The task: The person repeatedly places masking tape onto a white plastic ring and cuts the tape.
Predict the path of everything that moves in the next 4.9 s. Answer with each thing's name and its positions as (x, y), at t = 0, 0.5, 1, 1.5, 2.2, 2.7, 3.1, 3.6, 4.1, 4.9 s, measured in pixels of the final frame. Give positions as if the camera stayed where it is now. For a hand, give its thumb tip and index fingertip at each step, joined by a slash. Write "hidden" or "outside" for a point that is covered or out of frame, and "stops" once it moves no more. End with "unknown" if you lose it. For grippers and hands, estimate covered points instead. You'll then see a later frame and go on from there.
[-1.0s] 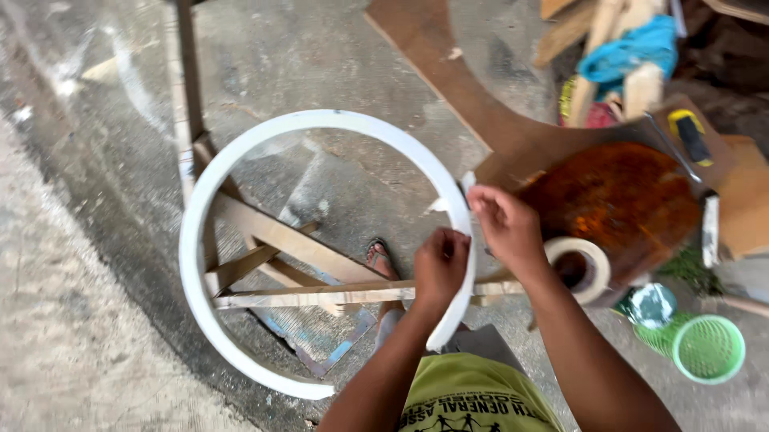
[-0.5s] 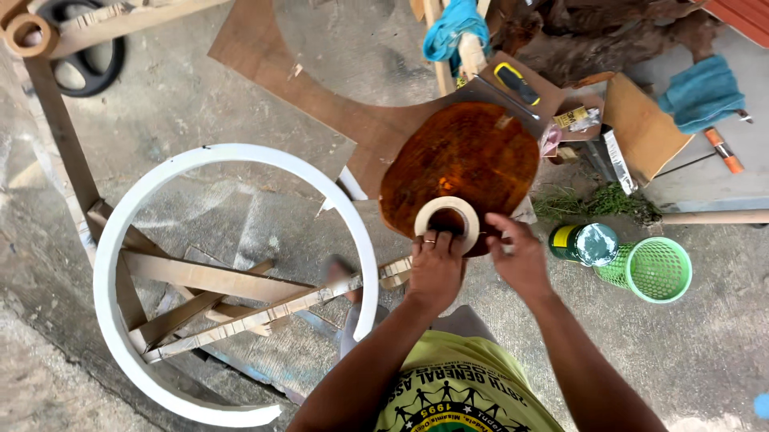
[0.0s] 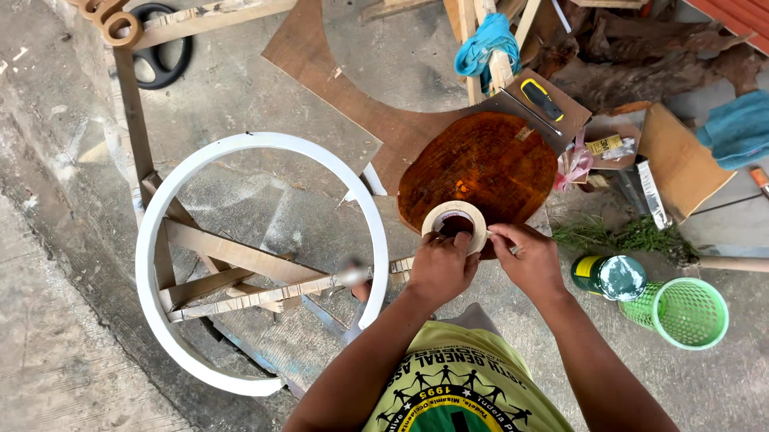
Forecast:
masking tape roll: (454, 229) (451, 225) (454, 229) (453, 231) (454, 234) (452, 233) (453, 235) (455, 234) (456, 234) (431, 228)
short strip of masking tape: hidden (496, 236) (508, 237) (505, 240) (508, 247) (509, 246) (516, 240) (525, 232) (486, 225) (315, 175)
left hand: (476, 256)/(464, 242) (484, 243)/(463, 224) (489, 243)/(494, 235) (489, 244)/(493, 236) (492, 247)/(494, 234) (487, 245)/(491, 242) (485, 247)/(491, 245) (488, 247)/(501, 225) (454, 220)/(462, 202) (296, 171)/(299, 167)
right hand: (492, 235)/(489, 229) (511, 242)/(505, 231) (509, 239)/(510, 224) (499, 242)/(498, 228) (501, 245)/(499, 240) (501, 247)/(496, 240) (498, 246)/(496, 238) (524, 238)/(524, 225) (485, 234)/(497, 187) (315, 175)/(317, 170)

